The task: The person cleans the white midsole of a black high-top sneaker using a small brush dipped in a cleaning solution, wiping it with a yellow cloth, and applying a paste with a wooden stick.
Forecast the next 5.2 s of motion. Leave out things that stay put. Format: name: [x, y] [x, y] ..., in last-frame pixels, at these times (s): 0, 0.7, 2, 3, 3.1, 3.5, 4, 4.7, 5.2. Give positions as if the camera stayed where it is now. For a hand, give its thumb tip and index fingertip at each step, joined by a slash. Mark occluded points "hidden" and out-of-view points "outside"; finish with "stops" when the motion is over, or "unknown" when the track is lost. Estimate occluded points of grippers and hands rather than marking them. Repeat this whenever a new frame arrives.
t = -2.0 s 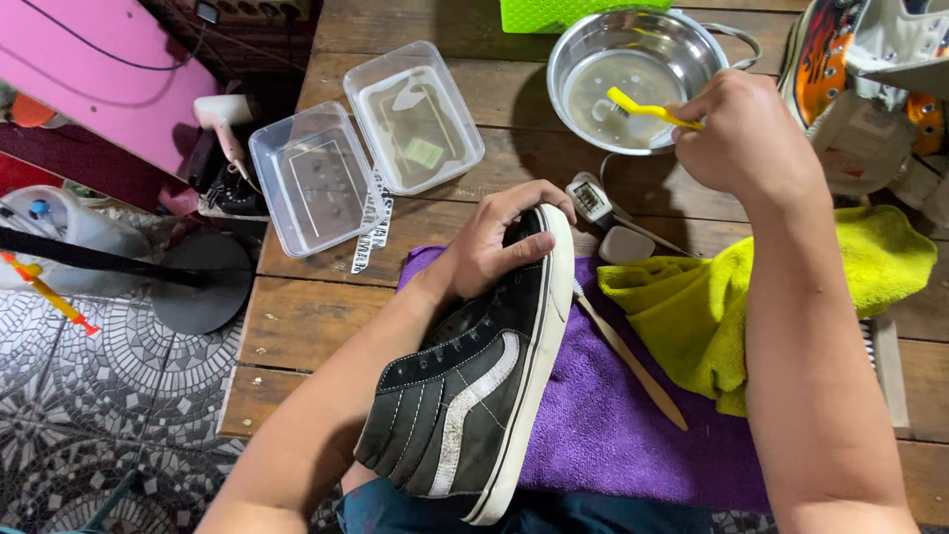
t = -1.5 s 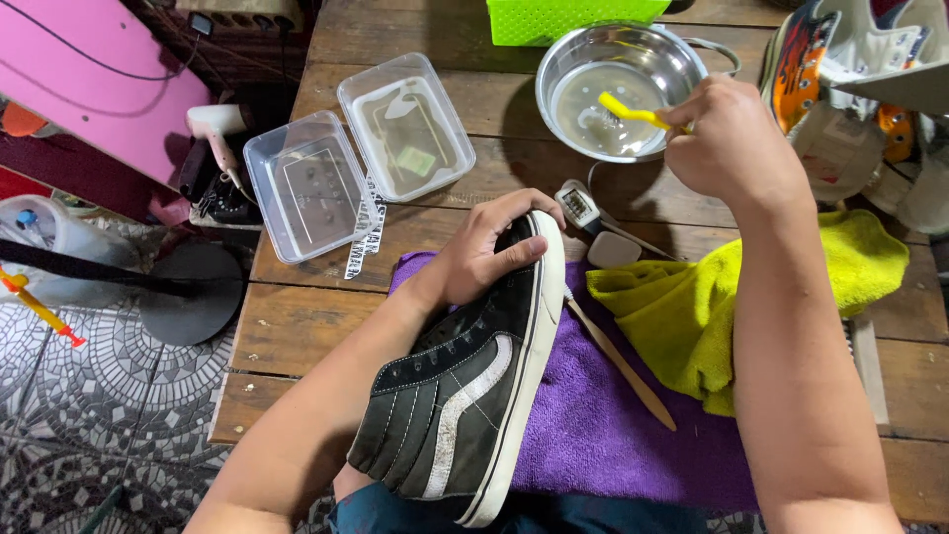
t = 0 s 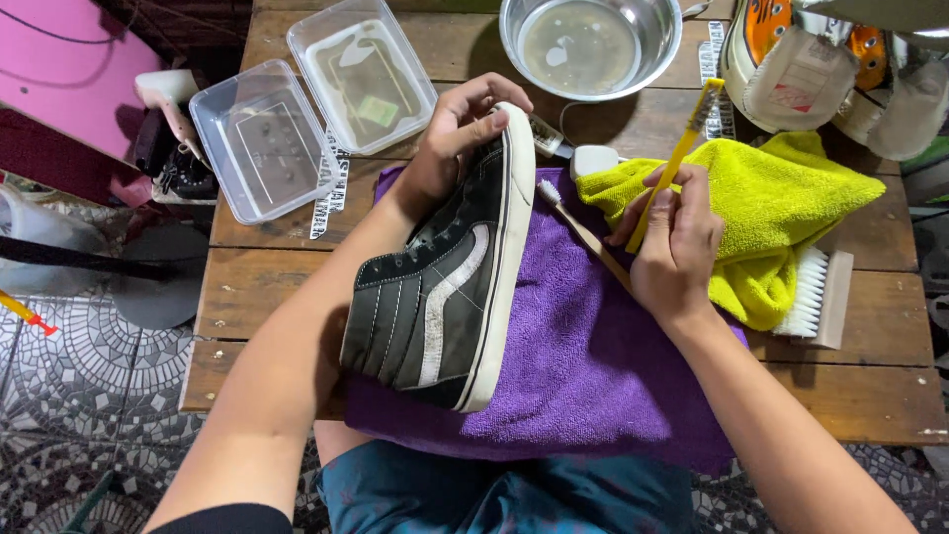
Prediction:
black high-top sneaker: [449, 274] [443, 323] [449, 329] [449, 331] [450, 332] [452, 332] [453, 332] [439, 328] [437, 324]
small yellow brush: [672, 166] [657, 168] [590, 200] [592, 214] [600, 196] [590, 223] [608, 190] [587, 233] [590, 215]
left hand: [508, 113]/[533, 101] [553, 157]/[555, 160] [534, 161]/[545, 189] [536, 164]/[549, 191] [539, 164]/[548, 191] [537, 166]/[550, 190] [546, 167]/[551, 194] [531, 164]/[541, 189] [523, 161]/[534, 187]
right hand: [671, 187]/[649, 186] [649, 192]/[636, 187] [578, 184]/[596, 208] [551, 182]/[588, 221] [566, 160]/[604, 206] [551, 193]/[589, 236] [560, 163]/[600, 213] [525, 229]/[576, 253] [544, 194]/[579, 243]

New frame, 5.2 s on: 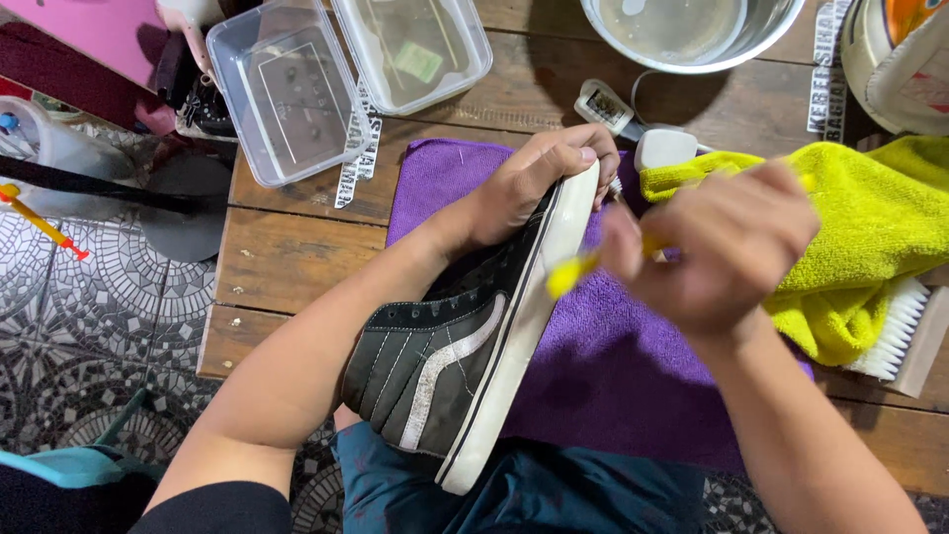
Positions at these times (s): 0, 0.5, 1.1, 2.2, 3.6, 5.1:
small yellow brush: [670, 234] [675, 203] [680, 184] [653, 218] [645, 226] [672, 200]
right hand: [619, 204]/[648, 261] [637, 158]/[696, 229] [651, 136]/[704, 213] [620, 190]/[672, 253] [606, 204]/[661, 255] [619, 179]/[680, 236]

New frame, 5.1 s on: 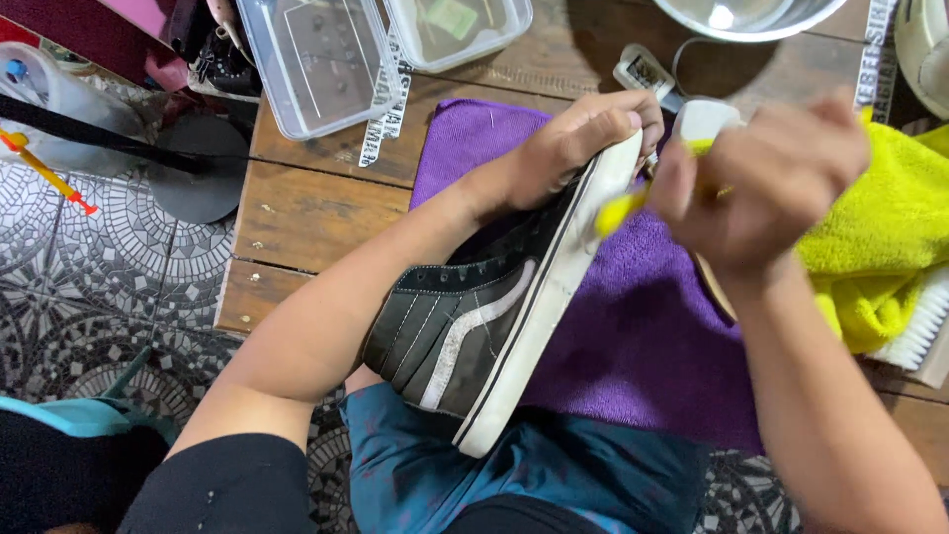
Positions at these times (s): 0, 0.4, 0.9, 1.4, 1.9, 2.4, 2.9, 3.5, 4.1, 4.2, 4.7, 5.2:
small yellow brush: [719, 174] [700, 202] [708, 205] [712, 169] [691, 214] [695, 211] [705, 187] [704, 200] [711, 202] [682, 240] [706, 210] [717, 169]
right hand: [668, 148]/[721, 213] [646, 177]/[696, 228] [657, 166]/[711, 226] [670, 149]/[724, 216] [639, 195]/[693, 241] [660, 169]/[709, 231] [656, 169]/[708, 227] [651, 181]/[708, 240] [667, 184]/[709, 250] [644, 219]/[686, 280] [664, 182]/[692, 246] [675, 153]/[712, 223]

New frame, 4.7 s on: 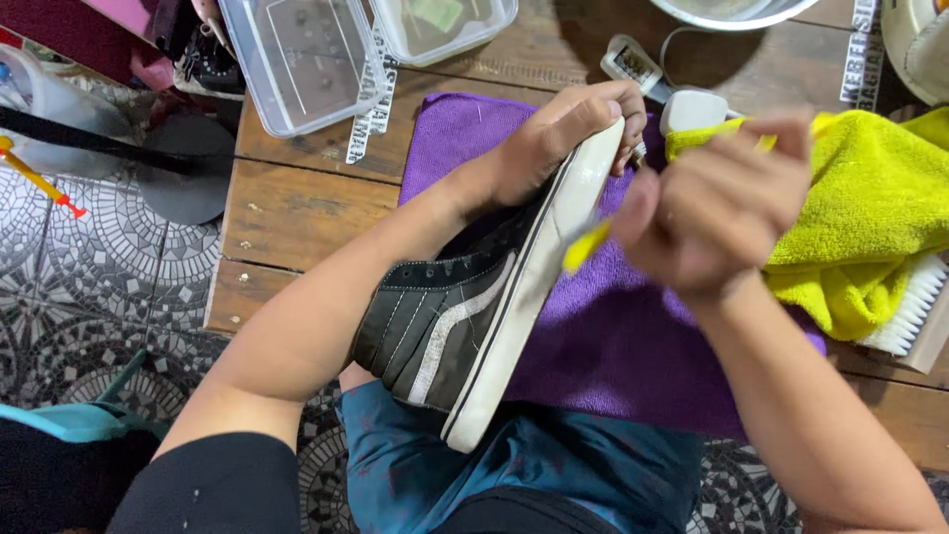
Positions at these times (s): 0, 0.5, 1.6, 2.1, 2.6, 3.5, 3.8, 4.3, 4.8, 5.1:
black high-top sneaker: [485, 292] [485, 293] [490, 298] [490, 305] [495, 305] [499, 305] [491, 304] stops
small yellow brush: [691, 194] [702, 152] [713, 163] [679, 217] [717, 199] [662, 234] [650, 269] [678, 212] [707, 152] [713, 151]
left hand: [624, 106]/[621, 143] [621, 110]/[624, 147] [622, 109]/[631, 149] [638, 112]/[646, 153] [644, 117]/[632, 156] [647, 121]/[638, 156] [635, 119]/[636, 154] [626, 107]/[622, 147] stops
right hand: [648, 167]/[679, 231] [659, 137]/[699, 207] [659, 153]/[643, 222] [641, 172]/[678, 243] [630, 179]/[679, 245] [612, 219]/[644, 245] [609, 245]/[645, 274] [633, 192]/[672, 253] [667, 139]/[683, 209] [673, 136]/[692, 207]

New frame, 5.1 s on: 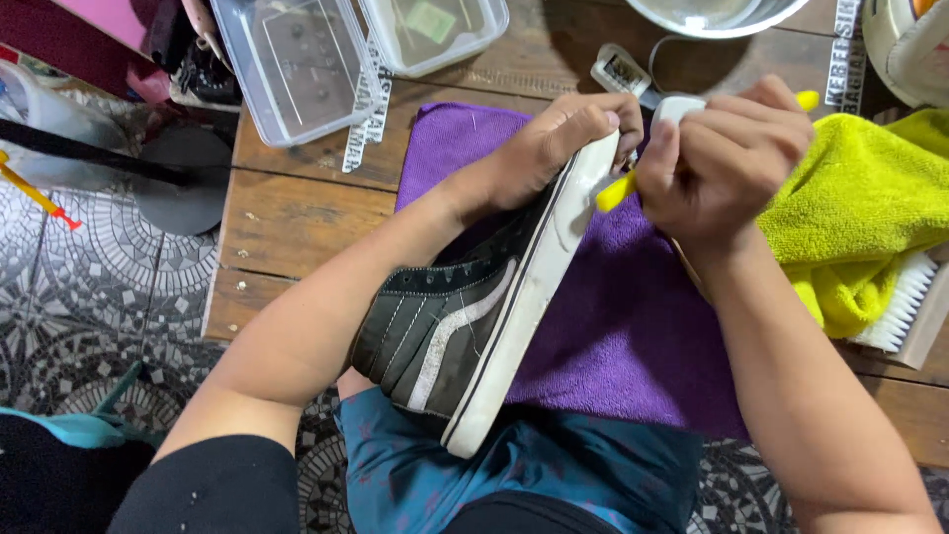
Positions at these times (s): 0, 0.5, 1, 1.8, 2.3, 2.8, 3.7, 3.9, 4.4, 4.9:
small yellow brush: [706, 151] [690, 172] [702, 157] [691, 173] [676, 198] [662, 221] [683, 180] [698, 146] stops
left hand: [621, 111]/[617, 154] [621, 113]/[616, 154] [621, 115]/[619, 154] [618, 112]/[645, 136] [612, 113]/[633, 141] [616, 110]/[636, 140] [612, 94]/[664, 118] [603, 100]/[662, 75] [606, 110]/[635, 23] [603, 166]/[655, 23]
right hand: [666, 137]/[686, 207] [654, 137]/[685, 207] [664, 136]/[690, 210] [650, 141]/[682, 205] [634, 169]/[661, 226] [620, 191]/[644, 244] [651, 128]/[667, 201] [671, 86]/[690, 170] [677, 81]/[697, 160] [682, 80]/[681, 159]

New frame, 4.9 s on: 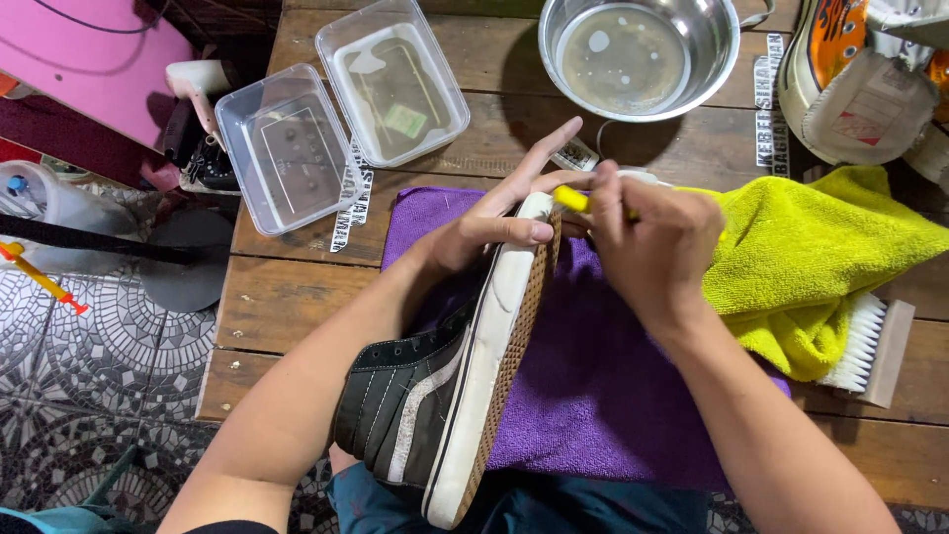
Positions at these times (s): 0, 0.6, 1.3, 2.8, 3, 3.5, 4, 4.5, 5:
small yellow brush: [638, 217] [640, 210] [625, 223] [618, 241] [618, 243] [621, 234] [618, 221] [618, 235] [621, 230]
left hand: [546, 243]/[582, 122] [544, 242]/[585, 123] [537, 192]/[591, 131] [538, 195]/[581, 129] [537, 195]/[581, 131] [540, 190]/[585, 132] [543, 192]/[585, 131] [542, 181]/[585, 134] [541, 180]/[590, 138]
right hand: [610, 165]/[622, 228] [594, 163]/[617, 214] [583, 209]/[591, 228] [578, 212]/[596, 243] [578, 218]/[591, 250] [576, 211]/[626, 261] [574, 204]/[618, 251] [568, 220]/[587, 255] [565, 223]/[596, 244]

